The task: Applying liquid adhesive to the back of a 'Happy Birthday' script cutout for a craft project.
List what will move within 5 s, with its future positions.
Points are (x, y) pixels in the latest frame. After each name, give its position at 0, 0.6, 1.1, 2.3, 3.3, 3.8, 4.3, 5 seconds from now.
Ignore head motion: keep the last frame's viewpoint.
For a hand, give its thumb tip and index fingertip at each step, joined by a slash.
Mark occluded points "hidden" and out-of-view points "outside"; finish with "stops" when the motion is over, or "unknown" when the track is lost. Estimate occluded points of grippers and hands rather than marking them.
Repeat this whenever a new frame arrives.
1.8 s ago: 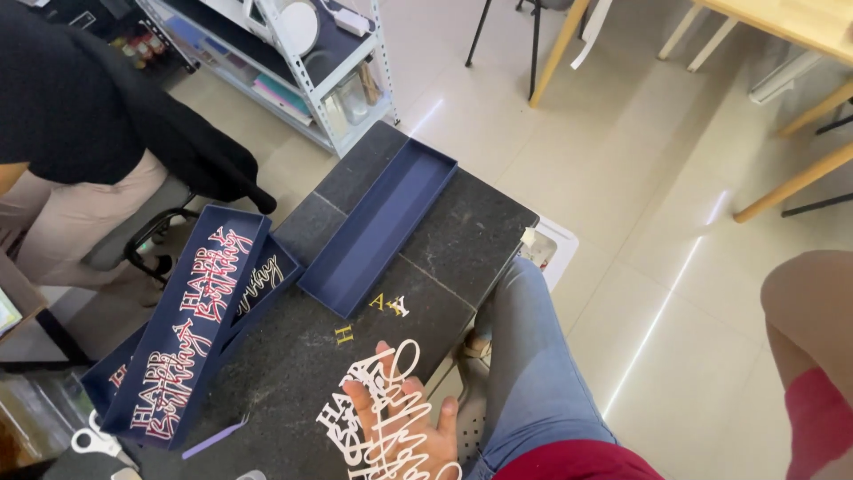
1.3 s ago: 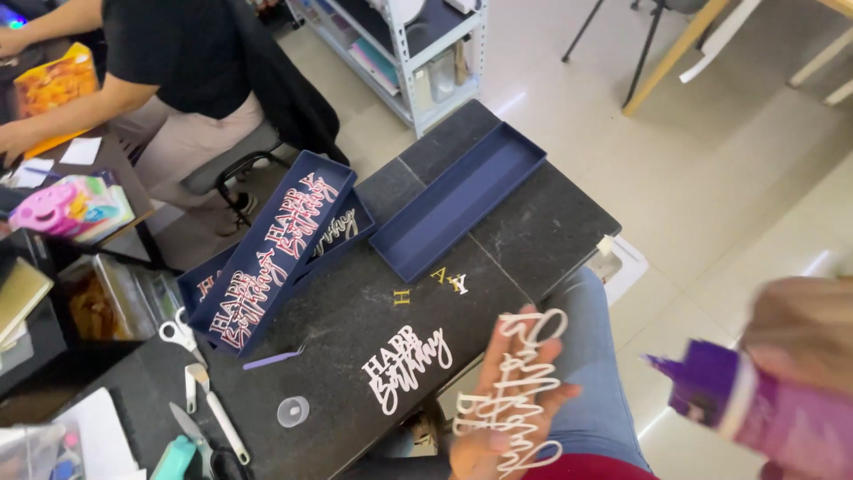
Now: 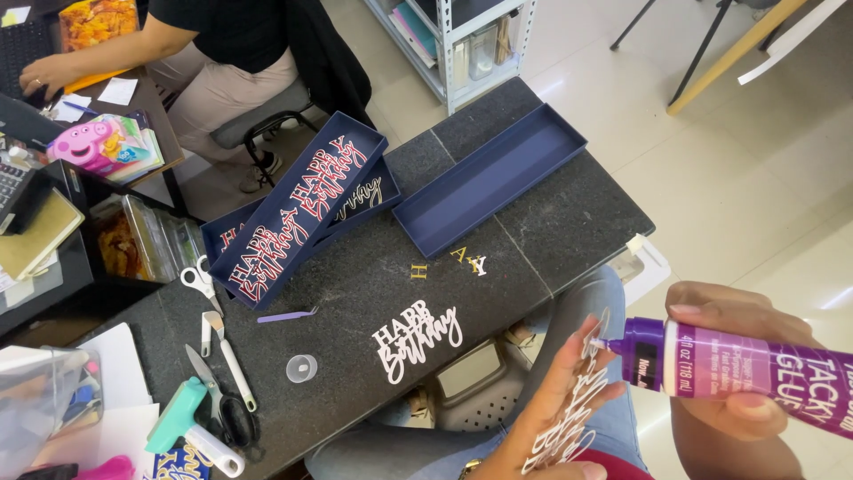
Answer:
white 'Happy Birthday' script cutout: (570, 407) (571, 402) (563, 397) (551, 400) (548, 403) (547, 408) stops
purple tacky glue bottle: (740, 369) (737, 365) (741, 355) (730, 357) (734, 358) (714, 389) (712, 392) (711, 373)
left hand: (607, 462)/(579, 335) (596, 412)/(588, 324) (589, 450)/(572, 329) (559, 432)/(561, 332) (555, 438)/(548, 336) (559, 442)/(567, 324) (550, 436)/(552, 329) (547, 443)/(556, 331)
right hand: (742, 393)/(694, 321) (729, 386)/(684, 317) (776, 394)/(690, 312) (712, 372)/(674, 313) (713, 375)/(677, 313) (688, 413)/(636, 336) (695, 418)/(641, 337) (683, 388)/(650, 325)

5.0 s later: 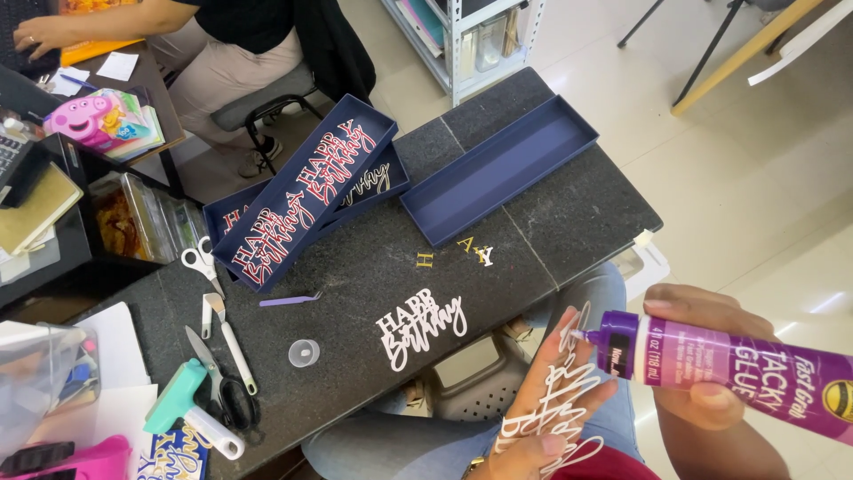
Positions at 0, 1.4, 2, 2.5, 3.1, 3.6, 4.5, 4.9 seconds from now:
white 'Happy Birthday' script cutout: (553, 397) (543, 390) (545, 392) (544, 391) (539, 391) (533, 388) stops
purple tacky glue bottle: (726, 367) (717, 358) (715, 353) (717, 342) (719, 325) (712, 329) (696, 360) (692, 372)
left hand: (561, 432)/(568, 322) (540, 408)/(539, 320) (547, 409)/(546, 319) (547, 410)/(545, 323) (540, 409)/(536, 329) (532, 409)/(527, 330) (530, 408)/(533, 321) (531, 408)/(542, 314)
right hand: (698, 380)/(664, 318) (685, 373)/(660, 313) (676, 368)/(658, 309) (686, 356)/(664, 299) (694, 337)/(672, 287) (684, 346)/(664, 294) (657, 376)/(628, 316) (654, 386)/(621, 325)

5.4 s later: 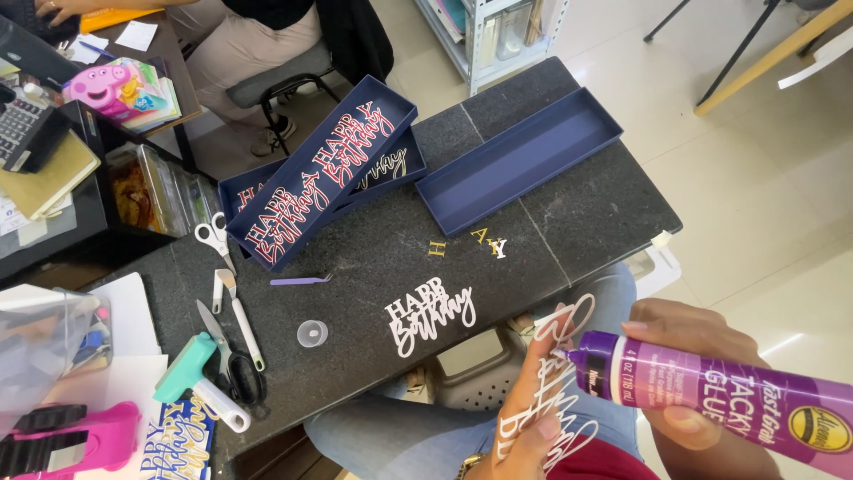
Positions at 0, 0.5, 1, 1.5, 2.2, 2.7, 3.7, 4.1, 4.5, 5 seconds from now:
purple tacky glue bottle: (713, 388) (718, 387) (712, 400) (706, 405) (695, 417) (704, 404) (717, 406) (723, 407) (724, 407) (728, 400)
right hand: (669, 408)/(634, 334) (669, 405)/(645, 336) (670, 423)/(638, 344) (675, 441)/(633, 350) (649, 441)/(618, 360) (669, 427)/(636, 347) (688, 432)/(651, 350) (692, 428)/(658, 348) (686, 432)/(656, 352) (696, 425)/(663, 347)

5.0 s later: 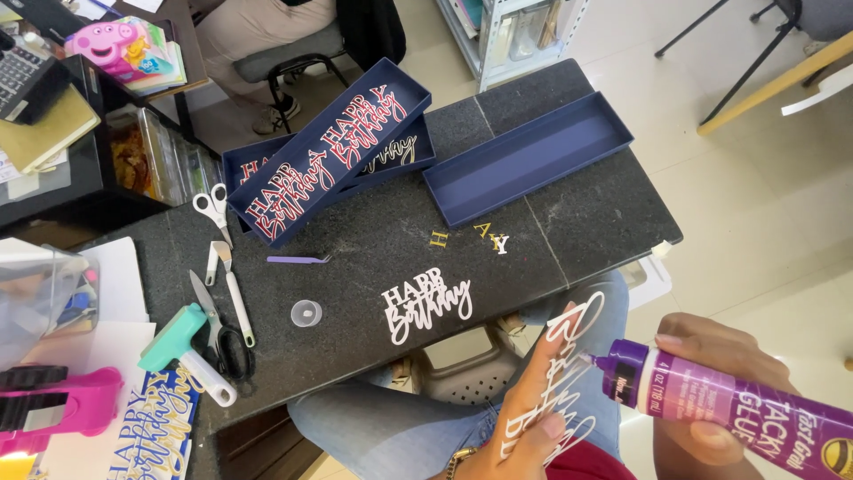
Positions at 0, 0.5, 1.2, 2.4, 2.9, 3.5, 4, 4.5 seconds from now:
white 'Happy Birthday' script cutout: (553, 381) (547, 381) (552, 376) (543, 376) (520, 362) (522, 374) stops
purple tacky glue bottle: (730, 407) (734, 405) (720, 422) (765, 379) (741, 331) (709, 417) (664, 423) (644, 422)
left hand: (561, 408)/(570, 316) (555, 405)/(559, 319) (557, 405)/(562, 316) (540, 397)/(556, 317) (514, 377)/(522, 308) (515, 412)/(529, 336) (526, 405)/(531, 337) (525, 401)/(534, 332)
right hand: (697, 428)/(668, 351) (700, 418)/(673, 347) (680, 444)/(652, 366) (746, 349)/(763, 397) (767, 333)/(707, 306) (678, 449)/(652, 359) (598, 458)/(613, 363) (585, 447)/(601, 362)

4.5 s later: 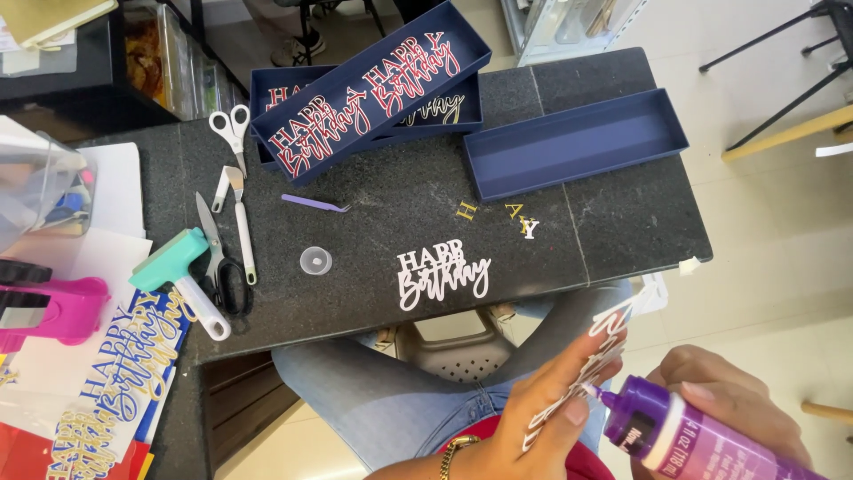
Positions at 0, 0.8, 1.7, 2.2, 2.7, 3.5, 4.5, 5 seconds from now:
white 'Happy Birthday' script cutout: (581, 373) (581, 368) (586, 373) (586, 374) (583, 373) (579, 369) (579, 362) (548, 334)
purple tacky glue bottle: (713, 449) (700, 448) (721, 446) (740, 441) (742, 431) (721, 446) (699, 451) (724, 436)
left hand: (582, 403)/(597, 332) (576, 397)/(597, 330) (577, 403)/(599, 337) (575, 408)/(600, 340) (571, 404)/(594, 341) (569, 399)/(590, 333) (564, 393)/(590, 327) (549, 360)/(558, 300)
right hand: (629, 460)/(679, 379) (617, 441)/(670, 376) (667, 457)/(698, 369) (713, 394)/(752, 473) (716, 434)/(731, 365) (669, 467)/(704, 377) (635, 467)/(669, 391) (682, 404)/(689, 428)

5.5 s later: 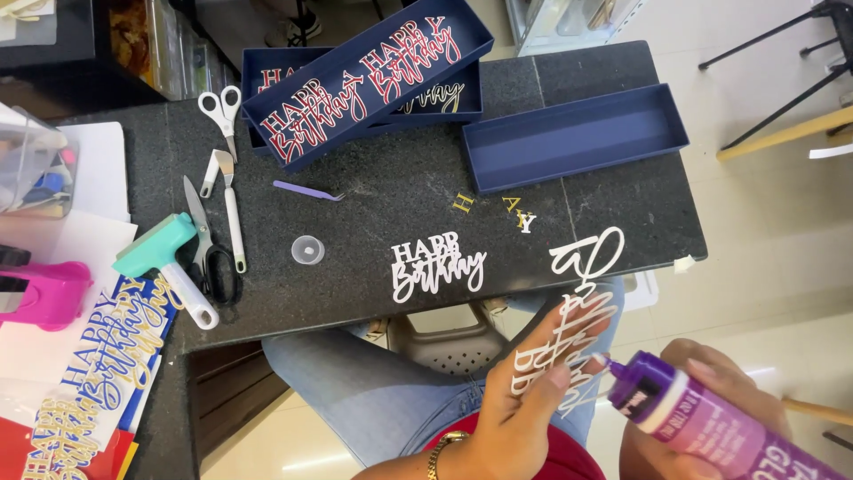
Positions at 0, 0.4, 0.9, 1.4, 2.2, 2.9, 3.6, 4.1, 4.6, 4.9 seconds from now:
purple tacky glue bottle: (710, 427) (680, 424) (681, 417) (677, 422) (663, 429) (680, 421) (691, 422) (698, 420) (698, 415) (706, 414)
left hand: (562, 367)/(571, 303) (568, 366)/(585, 309) (565, 373)/(579, 316) (566, 371)/(583, 312) (565, 366)/(581, 310) (570, 375)/(585, 317) (568, 377)/(586, 317) (569, 378)/(589, 319) (568, 375)/(588, 318) (565, 377)/(583, 318)
right hand: (696, 376)/(696, 430) (627, 441)/(652, 366) (636, 441)/(643, 372) (617, 448)/(645, 360) (617, 459)/(637, 371) (645, 425)/(660, 358) (656, 421)/(669, 360) (648, 421)/(667, 458) (677, 381)/(691, 434) (717, 361)/(749, 359)

